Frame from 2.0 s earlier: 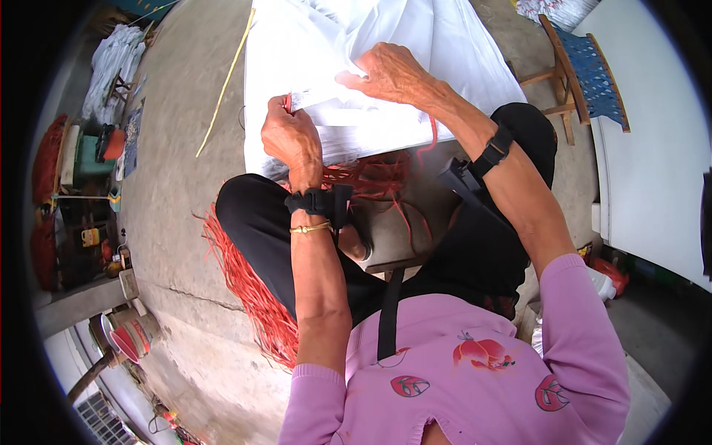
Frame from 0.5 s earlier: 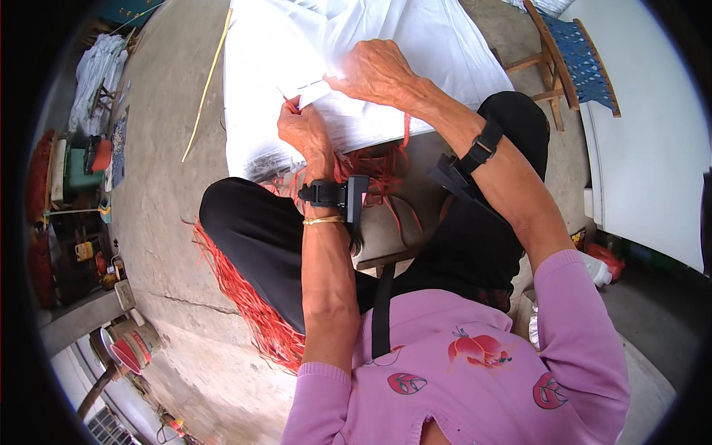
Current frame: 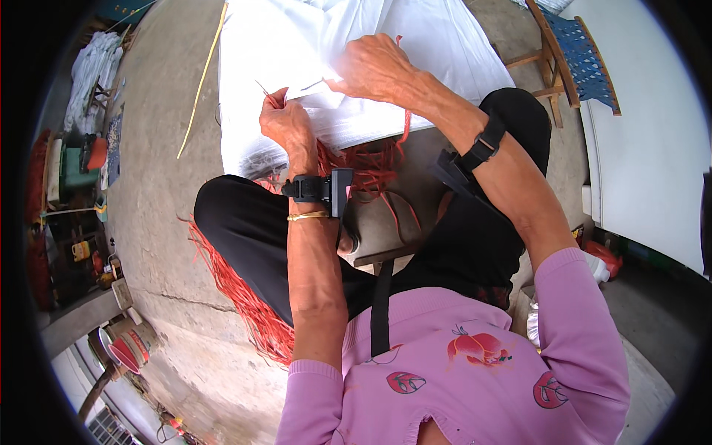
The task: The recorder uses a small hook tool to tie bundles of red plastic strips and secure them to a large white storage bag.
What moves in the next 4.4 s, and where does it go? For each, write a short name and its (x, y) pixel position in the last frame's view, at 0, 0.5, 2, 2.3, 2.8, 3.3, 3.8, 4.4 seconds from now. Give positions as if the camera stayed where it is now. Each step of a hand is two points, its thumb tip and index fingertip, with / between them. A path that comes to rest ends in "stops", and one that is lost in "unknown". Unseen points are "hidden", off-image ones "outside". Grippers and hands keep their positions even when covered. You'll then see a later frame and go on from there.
white woven bag: (317, 39) (319, 32) (318, 25) (319, 26) (322, 24) (316, 28) (314, 33) (317, 35)
left hand: (289, 104)/(287, 91) (306, 73)/(306, 64) (301, 87)/(293, 85) (318, 74)/(312, 72) (329, 82)/(318, 80) (310, 87)/(311, 84) (298, 92)/(295, 80) (305, 69)/(306, 61)
right hand: (342, 81)/(362, 72) (332, 76)/(353, 70) (339, 56)/(363, 58) (323, 66)/(360, 65) (329, 52)/(358, 61) (335, 52)/(362, 56) (342, 72)/(368, 65) (343, 65)/(367, 62)

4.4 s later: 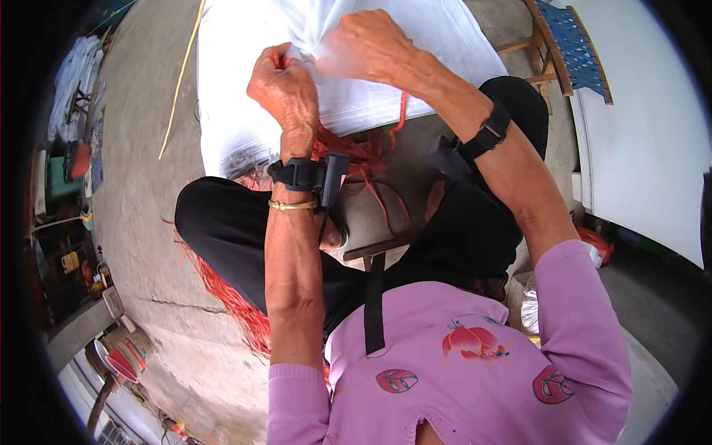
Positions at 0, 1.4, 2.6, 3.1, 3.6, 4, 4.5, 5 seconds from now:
white woven bag: (300, 22) (317, 2) outside outside outside outside outside (273, 20)
small bundle of red plastic strips: (345, 150) (333, 147) (310, 138) (325, 146) (348, 150) (345, 147) (353, 137) (337, 146)
thin metal hook needle: hidden hidden hidden hidden hidden hidden (317, 4) (581, 206)
single red plastic strip: (403, 109) (351, 74) (325, 78) (337, 77) (326, 48) (314, 45) (309, 29) (432, 111)
left hand: (288, 59)/(289, 50) (306, 33)/(304, 34) (226, 19)/(256, 37) (278, 27)/(283, 40) (287, 19)/(296, 23) (284, 12)/(294, 13) (304, 31)/(313, 32) (260, 44)/(267, 49)
right hand: (329, 53)/(354, 50) (329, 57)/(336, 66) (333, 68)/(347, 70) (330, 44)/(324, 54) (315, 60)/(303, 65) (309, 36)/(306, 53) (329, 13)/(321, 38) (575, 234)/(563, 251)

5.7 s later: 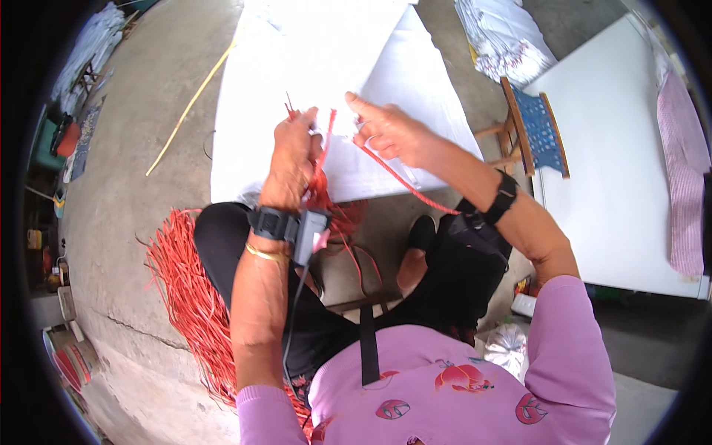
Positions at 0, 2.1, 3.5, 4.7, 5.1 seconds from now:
small bundle of red plastic strips: (325, 200) (310, 195) (347, 213) (338, 212) (353, 217)
thin metal hook needle: hidden (383, 129) (386, 117) (383, 99) (376, 124)
single red plastic strip: hidden (373, 175) (361, 149) (330, 141) (367, 169)
left hand: (313, 107)/(311, 118) (216, 79)/(221, 90) (372, 142)/(371, 150) (332, 108)/(339, 115) (360, 123)/(372, 133)
right hand: (349, 110)/(353, 129) (377, 142)/(382, 156) (395, 119)/(400, 128) (376, 134)/(376, 128) (399, 110)/(378, 118)

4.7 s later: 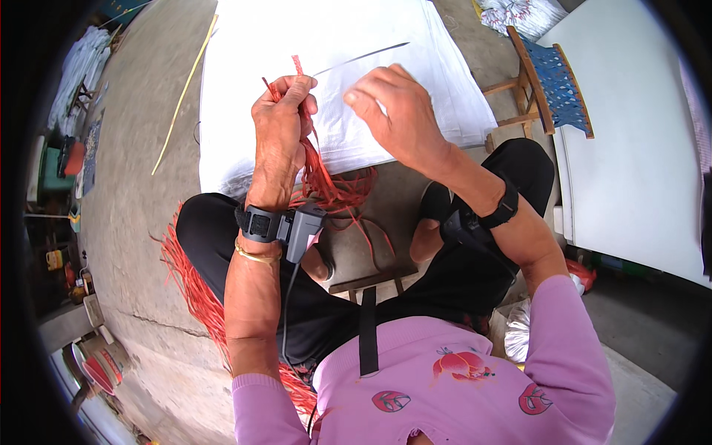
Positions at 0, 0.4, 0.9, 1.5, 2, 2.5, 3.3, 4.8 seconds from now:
white woven bag: (317, 56) (317, 56) (317, 56) (317, 56) (317, 56) (317, 56) (364, 80) (366, 32)
small bundle of red plastic strips: (326, 187) (343, 190) (340, 192) (351, 189) (358, 192) (361, 189) (358, 188) (367, 195)
thin metal hook needle: (362, 57) (355, 85) (386, 84) (429, 106) (419, 113) (419, 115) (422, 111) (423, 65)
single red plastic strip: (308, 111) (352, 136) (406, 169) (413, 166) (412, 170) (413, 171) (417, 170) (400, 139)
left hand: (304, 76)/(315, 82) (339, 86)/(355, 95) (357, 98)/(363, 108) (369, 110)/(367, 116) (384, 127)/(377, 126) (376, 117)/(369, 117) (385, 134)/(377, 124) (394, 98)/(385, 91)
right hand: (353, 95)/(355, 89) (376, 64)/(356, 78) (406, 87)/(407, 112) (444, 107)/(457, 116) (431, 113)/(448, 122) (436, 116)/(449, 124) (436, 114)/(449, 120) (430, 79)/(438, 76)

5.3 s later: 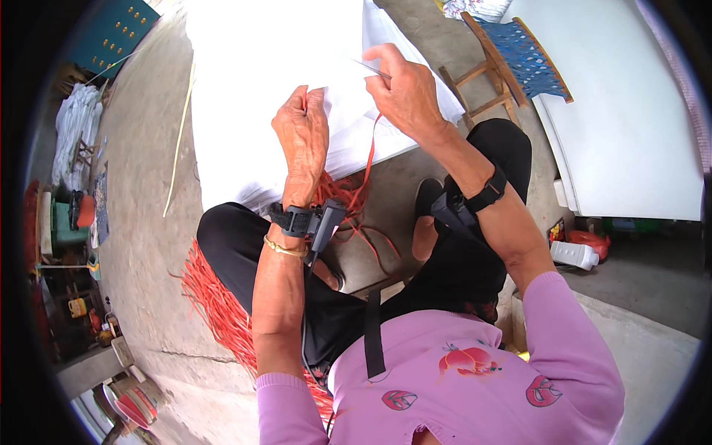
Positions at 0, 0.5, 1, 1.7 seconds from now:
white woven bag: (284, 61) (272, 70) (273, 73) (277, 77)
thin metal hook needle: (367, 67) (320, 91) (337, 96) (331, 102)
single red plastic strip: (372, 150) (343, 152) (364, 153) (364, 158)
left hand: (317, 91)/(318, 103) (294, 92)/(305, 109) (311, 103)/(314, 114) (304, 116)/(308, 97)
right hand: (376, 77)/(374, 70) (337, 104)/(330, 95) (339, 89)/(349, 97) (343, 98)/(369, 111)

